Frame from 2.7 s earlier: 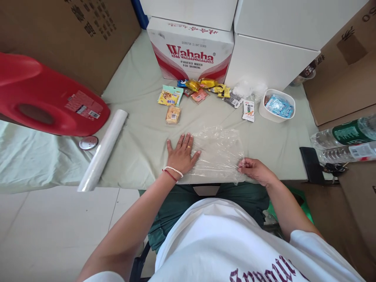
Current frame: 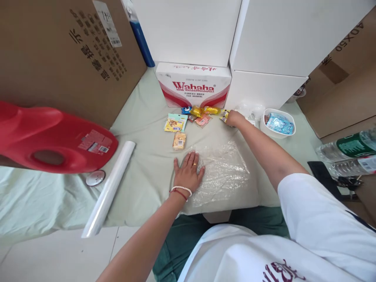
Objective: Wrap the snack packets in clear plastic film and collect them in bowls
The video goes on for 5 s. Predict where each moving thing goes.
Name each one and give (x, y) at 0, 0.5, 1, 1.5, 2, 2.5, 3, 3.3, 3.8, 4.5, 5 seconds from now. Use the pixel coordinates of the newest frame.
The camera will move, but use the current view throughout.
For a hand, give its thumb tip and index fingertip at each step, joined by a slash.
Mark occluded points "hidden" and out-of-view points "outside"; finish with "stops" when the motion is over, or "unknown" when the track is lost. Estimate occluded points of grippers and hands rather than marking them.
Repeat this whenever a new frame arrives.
clear plastic film sheet: (219, 175) (219, 175) (219, 175) (219, 175) (219, 175) (219, 176) (222, 171) (214, 167) (213, 164) (210, 163) (215, 166)
yellow snack packet with black stripe: (224, 116) (216, 167) (218, 168) (215, 164) (216, 170) (216, 170) (216, 170) (216, 170) (206, 168) (208, 168) (213, 169)
left hand: (203, 167)/(200, 153) (203, 167)/(200, 153) (203, 167)/(200, 154) (203, 167)/(199, 153) (197, 164)/(196, 153) (198, 200)/(200, 195) (196, 167)/(195, 174) (193, 163)/(193, 173) (186, 158)/(190, 165) (177, 151)/(177, 157) (205, 176)/(211, 166)
right hand: (224, 122)/(229, 117) (224, 176)/(212, 158) (221, 174)/(216, 161) (220, 170)/(214, 155) (240, 186)/(234, 176) (246, 193)/(242, 194) (232, 167)/(228, 157) (231, 163)/(230, 165) (211, 175)/(205, 171) (213, 173)/(206, 168) (215, 169)/(208, 167)

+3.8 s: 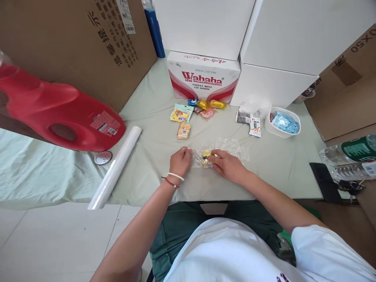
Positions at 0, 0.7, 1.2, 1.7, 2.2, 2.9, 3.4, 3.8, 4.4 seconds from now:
clear plastic film sheet: (214, 155) (213, 154) (218, 157) (220, 156) (213, 159) (219, 160) (224, 163) (222, 163) (224, 159)
yellow snack packet with black stripe: (207, 158) (210, 159) (214, 160) (218, 160) (211, 156) (214, 157) (220, 160) (219, 160) (224, 157)
left hand: (189, 147)/(192, 155) (181, 139)/(180, 145) (205, 165)/(212, 157) (209, 165)/(215, 158) (194, 162)/(200, 157) (211, 159)/(211, 159) (222, 175)/(222, 158) (221, 176)/(222, 160) (203, 182)/(210, 179)
right hand: (212, 165)/(206, 160) (214, 164)/(207, 158) (216, 159)/(209, 157) (216, 141)/(216, 141) (216, 168)/(206, 162) (218, 169)/(211, 168) (236, 166)/(238, 162) (229, 158)/(233, 161) (202, 160)/(206, 158)

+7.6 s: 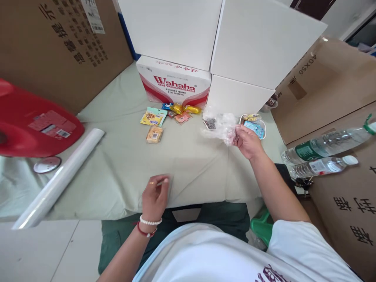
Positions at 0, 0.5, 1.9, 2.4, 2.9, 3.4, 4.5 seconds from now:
orange cracker packet: (154, 135) (154, 135) (154, 135) (154, 135) (154, 135) (154, 135) (147, 137)
clear plastic film sheet: (223, 128) (194, 177) (183, 171) (197, 174) (192, 180) (194, 173) (194, 175)
right hand: (233, 128)/(230, 129) (215, 187)/(207, 177) (209, 166)/(208, 172) (221, 168)/(222, 175) (203, 175)/(200, 165) (200, 177)/(195, 170) (150, 138)/(145, 138)

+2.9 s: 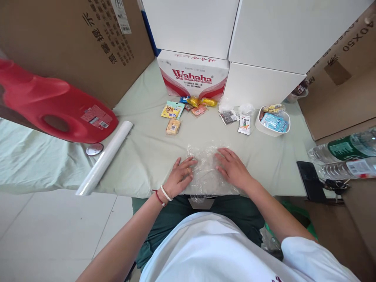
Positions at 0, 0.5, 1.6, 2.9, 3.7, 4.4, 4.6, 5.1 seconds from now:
orange cracker packet: (173, 127) (173, 127) (166, 128) (208, 159) (210, 159) (210, 159) (210, 159) (204, 157)
clear plastic film sheet: (207, 170) (209, 163) (209, 166) (209, 166) (208, 152) (208, 151) (207, 151) (198, 157)
left hand: (191, 177)/(191, 180) (182, 167)/(186, 165) (193, 161)/(191, 147) (191, 160)/(190, 147) (190, 170)/(189, 163) (185, 163)/(193, 154) (194, 160)/(198, 156) (186, 154)/(185, 152)
right hand: (218, 167)/(215, 156) (215, 168)/(210, 161) (170, 129)/(165, 129) (209, 168)/(206, 154) (227, 155)/(222, 157) (208, 141)/(205, 129) (205, 138)/(203, 139) (211, 164)/(200, 163)

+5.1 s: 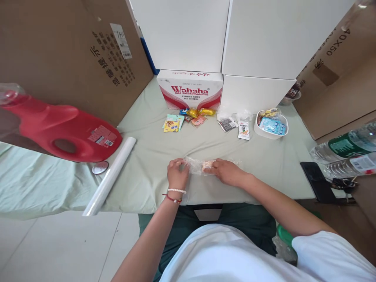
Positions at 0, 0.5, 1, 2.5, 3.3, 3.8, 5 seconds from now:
orange cracker packet: (207, 166) (212, 164) (205, 162) (277, 121) (279, 118) stops
clear plastic film sheet: (201, 166) (219, 166) (205, 162) (277, 121) (279, 118) stops
clear plastic film sheet: (226, 114) (226, 114) (226, 114) (226, 114) (223, 113) (224, 109) (202, 168)
left hand: (190, 164)/(188, 163) (216, 177)/(219, 166) (211, 181)/(218, 172) (183, 180)/(186, 176) (182, 182)/(186, 177) (182, 183)/(186, 179) (191, 170)/(190, 174)
right hand: (215, 172)/(204, 172) (231, 170)/(228, 165) (209, 161)/(207, 162) (278, 114)/(278, 113) (222, 119)/(226, 118) (229, 112)/(233, 114) (229, 155)/(226, 159)

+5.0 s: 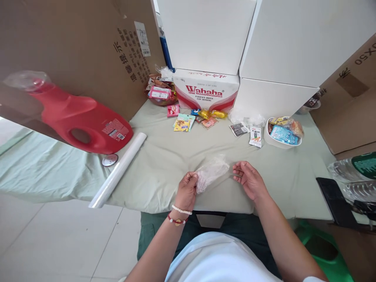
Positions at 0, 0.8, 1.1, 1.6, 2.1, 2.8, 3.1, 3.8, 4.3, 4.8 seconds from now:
clear plastic film sheet: (211, 172) (205, 172) (204, 173) (205, 160) (201, 171) (208, 178) (211, 174) (207, 174) stops
small pink-orange snack packet: (209, 122) (209, 122) (209, 122) (209, 122) (209, 122) (209, 122) (209, 122) (205, 122) (224, 137) (228, 138)
left hand: (200, 173)/(197, 177) (184, 178)/(181, 178) (198, 187)/(186, 174) (197, 170)/(201, 172) (196, 172)/(179, 163) (201, 179)/(203, 171) (201, 177)/(197, 162) (196, 179)/(192, 162) stops
right hand: (241, 162)/(237, 165) (226, 160)/(232, 158) (223, 157)/(229, 157) (206, 171)/(212, 165) (217, 165)/(220, 169) (224, 165)/(225, 167) (220, 169)/(216, 158) (214, 130)/(207, 123) (227, 143)/(228, 137) (188, 127)/(198, 125)

